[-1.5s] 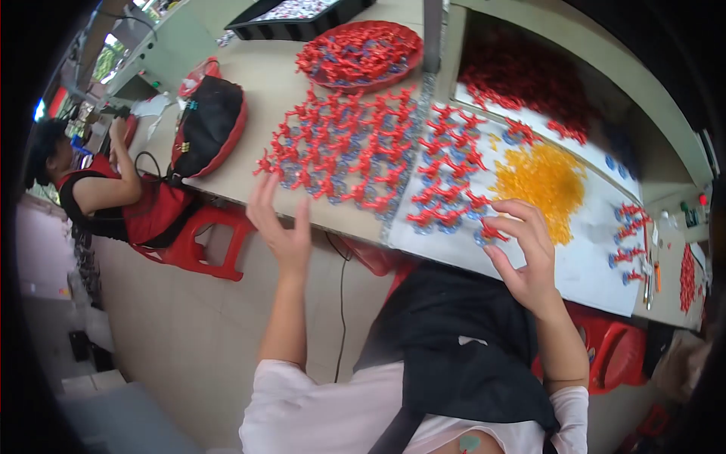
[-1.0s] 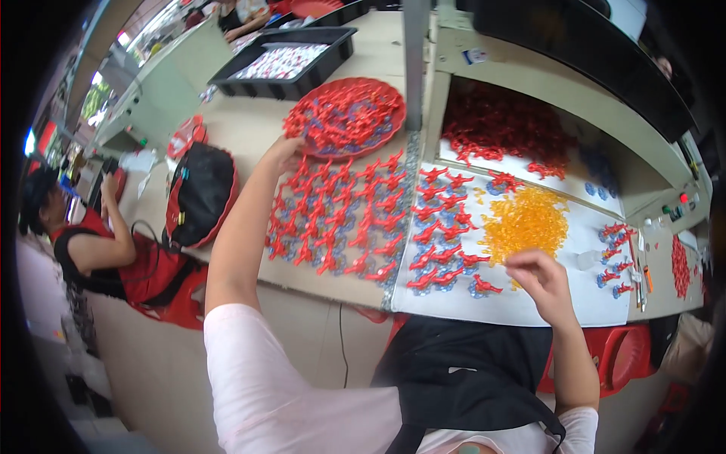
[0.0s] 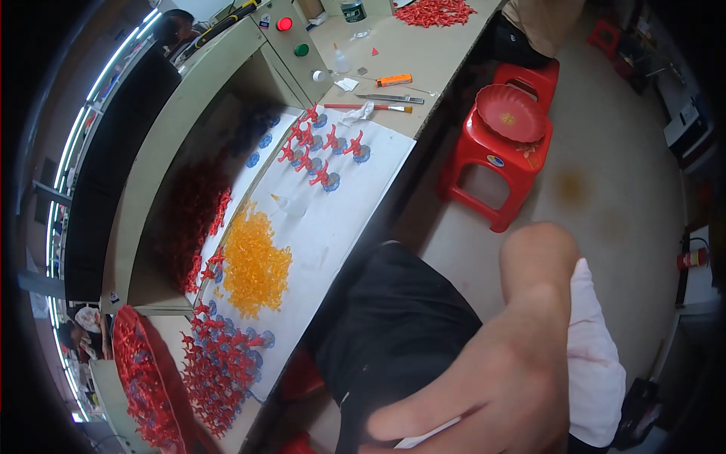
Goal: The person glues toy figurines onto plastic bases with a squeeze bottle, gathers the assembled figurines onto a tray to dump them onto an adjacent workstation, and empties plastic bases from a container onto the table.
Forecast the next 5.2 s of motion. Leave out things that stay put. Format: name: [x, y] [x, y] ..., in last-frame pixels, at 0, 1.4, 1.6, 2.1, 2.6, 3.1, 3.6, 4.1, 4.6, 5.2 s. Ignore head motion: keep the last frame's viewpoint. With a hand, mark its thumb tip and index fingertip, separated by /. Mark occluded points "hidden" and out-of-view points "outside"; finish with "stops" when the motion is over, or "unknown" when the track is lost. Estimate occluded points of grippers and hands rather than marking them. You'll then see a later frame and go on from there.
red scalloped tray: [153, 384] [279, 204] [288, 205] [341, 138] [435, 57] [422, 53] [401, 69] [406, 64] [411, 53] [404, 61]
clear water bottle with green label: [353, 11] [353, 11] [353, 11] [353, 11] [353, 11] [353, 11] [353, 11] [321, 20] [322, 14] [322, 14]
small white glue bottle: [341, 60] [332, 67] stops
heap of red figurines on blue bases: [143, 384] [270, 199] [276, 200] [329, 125] [427, 52] [407, 49] [393, 61] [382, 60] [399, 45] [392, 50]
left hand: [174, 448]/[158, 432] [212, 254]/[194, 228] [216, 254]/[197, 227] [272, 159]/[253, 141] [393, 79]/[389, 73] [388, 66]/[384, 63] [385, 78]/[374, 71] [383, 74]/[375, 68] [373, 67]/[373, 62] [365, 73]/[363, 67]
right hand: outside [330, 80]/[336, 77] [331, 88]/[331, 83] [377, 49]/[369, 49] [472, 28]/[465, 21] [457, 29]/[453, 26] outside [311, 8]/outside [443, 32]/[443, 22] [411, 27]/[406, 20]

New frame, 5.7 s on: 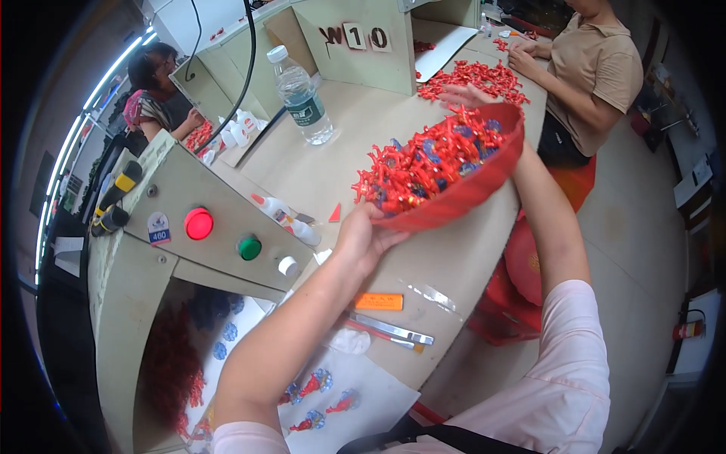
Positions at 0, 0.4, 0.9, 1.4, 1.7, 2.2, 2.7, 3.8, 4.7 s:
red scalloped tray: [448, 173] [436, 133] [435, 122] [432, 87] [390, 70] [373, 150] outside outside outside
heap of red figurines on blue bases: [429, 165] [407, 169] [380, 174] [434, 172] stops
left hand: [381, 210]/[389, 196] [386, 186]/[409, 188] [432, 187]/[461, 196] [448, 158]/[478, 166] [406, 130]/[437, 134] [326, 248]/[375, 258] outside outside outside
right hand: [467, 83]/[444, 89] [463, 74]/[438, 78] [452, 76]/[430, 83] [453, 84]/[439, 95] [455, 110]/[443, 115] [515, 153]/[498, 146] [436, 176]/[452, 151] outside outside

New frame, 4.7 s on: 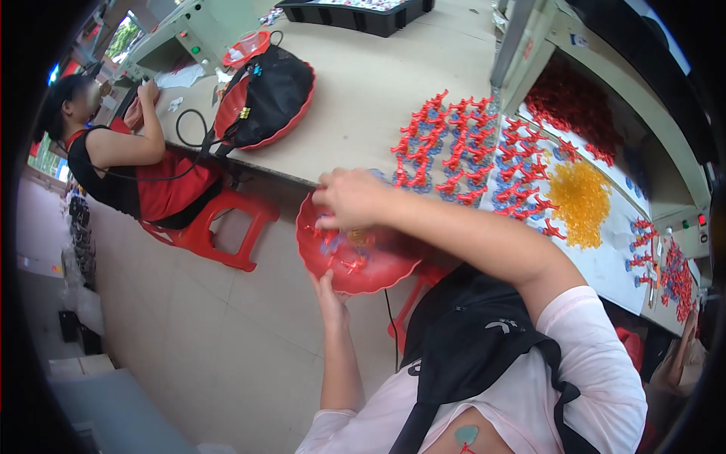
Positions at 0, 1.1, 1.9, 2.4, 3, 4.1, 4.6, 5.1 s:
red scalloped tray: [357, 247] [396, 252] [400, 262] [419, 269] [413, 278] [356, 265] [654, 339] [685, 317]
large batch of red figurines on blue bases: [442, 153] [402, 199] [400, 256] [416, 263] [406, 279] [322, 247] [636, 308] [685, 312]
left hand: [328, 270]/[313, 257] [362, 276]/[343, 256] [364, 288]/[349, 267] [383, 292]/[369, 271] [379, 295]/[366, 271] [286, 328]/[287, 301] [639, 293]/[634, 295] [684, 284]/[674, 297]
right hand: [321, 224]/[324, 202] [375, 172]/[382, 150] [383, 157]/[384, 144] [447, 127]/[457, 116] [400, 267]/[402, 258] [521, 331]/[533, 315] [662, 379]/[664, 366] unknown

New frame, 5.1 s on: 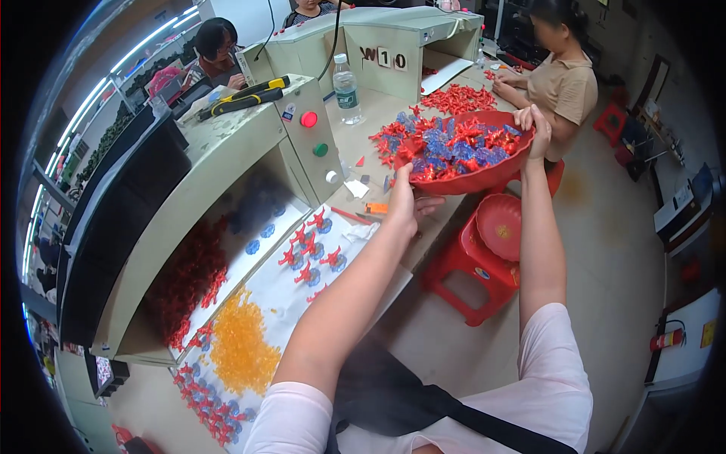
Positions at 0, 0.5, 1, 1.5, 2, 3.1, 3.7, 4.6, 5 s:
red scalloped tray: [467, 154] [447, 114] [425, 95] [431, 88] [449, 87] [149, 431] [124, 419] outside outside
heap of red figurines on blue bases: [397, 136] [397, 136] [397, 136] [397, 136] [397, 136] [417, 133] [409, 141] stops
large batch of red figurines on blue bases: [463, 148] [431, 106] [400, 124] [394, 130] [394, 130] hidden hidden hidden hidden
left hand: [408, 162]/[429, 175] [410, 155]/[385, 149] [410, 152]/[384, 141] [417, 152]/[388, 141] [406, 161]/[381, 146] outside outside outside outside
right hand: [535, 105]/[530, 127] [482, 59]/[486, 74] [412, 39]/[421, 47] [402, 36]/[417, 37] [447, 19]/[463, 28] [398, 171]/[393, 162] [335, 155]/[325, 149] [369, 128]/[364, 123] [408, 105]/[401, 100]

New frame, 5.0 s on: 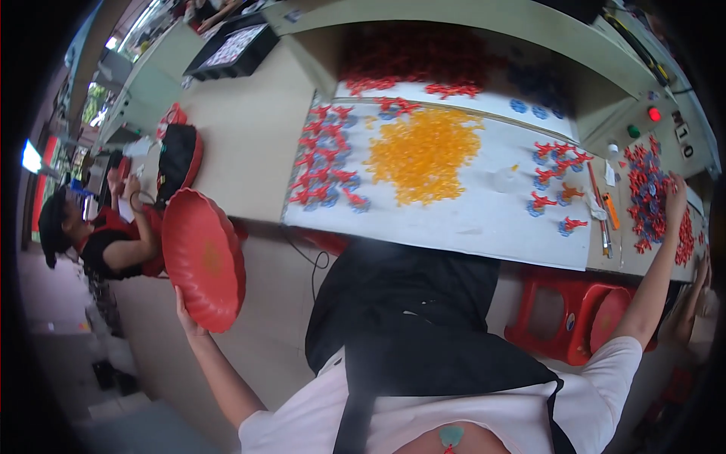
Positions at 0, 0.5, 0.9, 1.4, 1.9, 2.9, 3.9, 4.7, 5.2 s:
red scalloped tray: [203, 260] [294, 269] [325, 269] [329, 269] [319, 273] hidden [300, 271] [460, 255] [546, 240]
small batch of red figurines on blue bases: [323, 159] [323, 159] [349, 163] [331, 196] [302, 277] hidden [306, 275] [463, 256] [550, 240]
left hand: [177, 290]/[189, 277] [245, 278]/[261, 272] [268, 268]/[285, 262] stops
right hand: [670, 180]/[670, 170] [338, 115]/[338, 101] [308, 124]/[332, 115] [291, 184]/[305, 167] [290, 243]/[287, 229] [370, 122]/[360, 117] [297, 289]/[286, 286] [545, 346]/[563, 325] [622, 187]/[622, 177]

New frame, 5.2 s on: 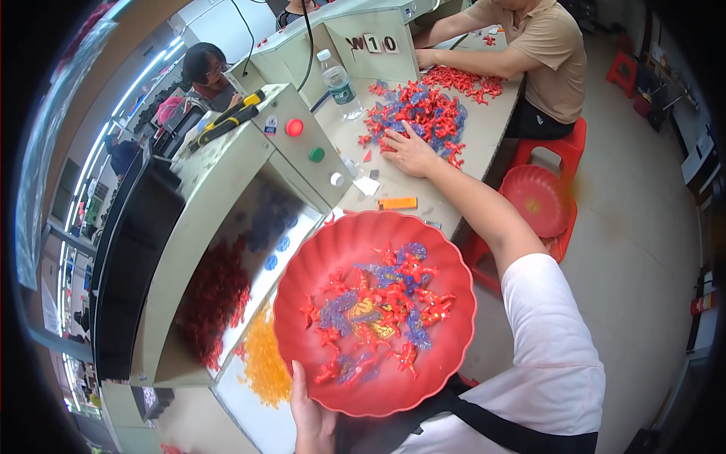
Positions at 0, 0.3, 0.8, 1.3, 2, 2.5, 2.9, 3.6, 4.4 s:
red scalloped tray: [374, 313] [385, 268] [405, 207] [408, 264] [427, 378] [261, 436] [212, 432] [191, 423] [191, 423]
black bin of blue plastic bases: [130, 250] [130, 250] [130, 250] [130, 250] [130, 250] [130, 250] [130, 250] [130, 250] [137, 264]
small batch of red figurines on blue bases: [377, 309] [388, 268] [410, 213] [413, 236] [437, 362] [247, 422] [208, 423] [189, 415] [189, 415]
left hand: [291, 363]/[311, 339] [300, 292]/[320, 281] [332, 210]/[352, 214] [320, 299]/[339, 282] [359, 416]/[358, 391] outside outside [195, 439]/[177, 449] [113, 347]/[113, 322]
right hand: [394, 157]/[386, 150] [396, 145]/[391, 141] [438, 142]/[430, 146] [481, 142]/[464, 140] [360, 275]/[343, 252] [344, 308]/[329, 289] [321, 346]/[315, 305] [322, 327]/[311, 298] [153, 179]/[145, 180]

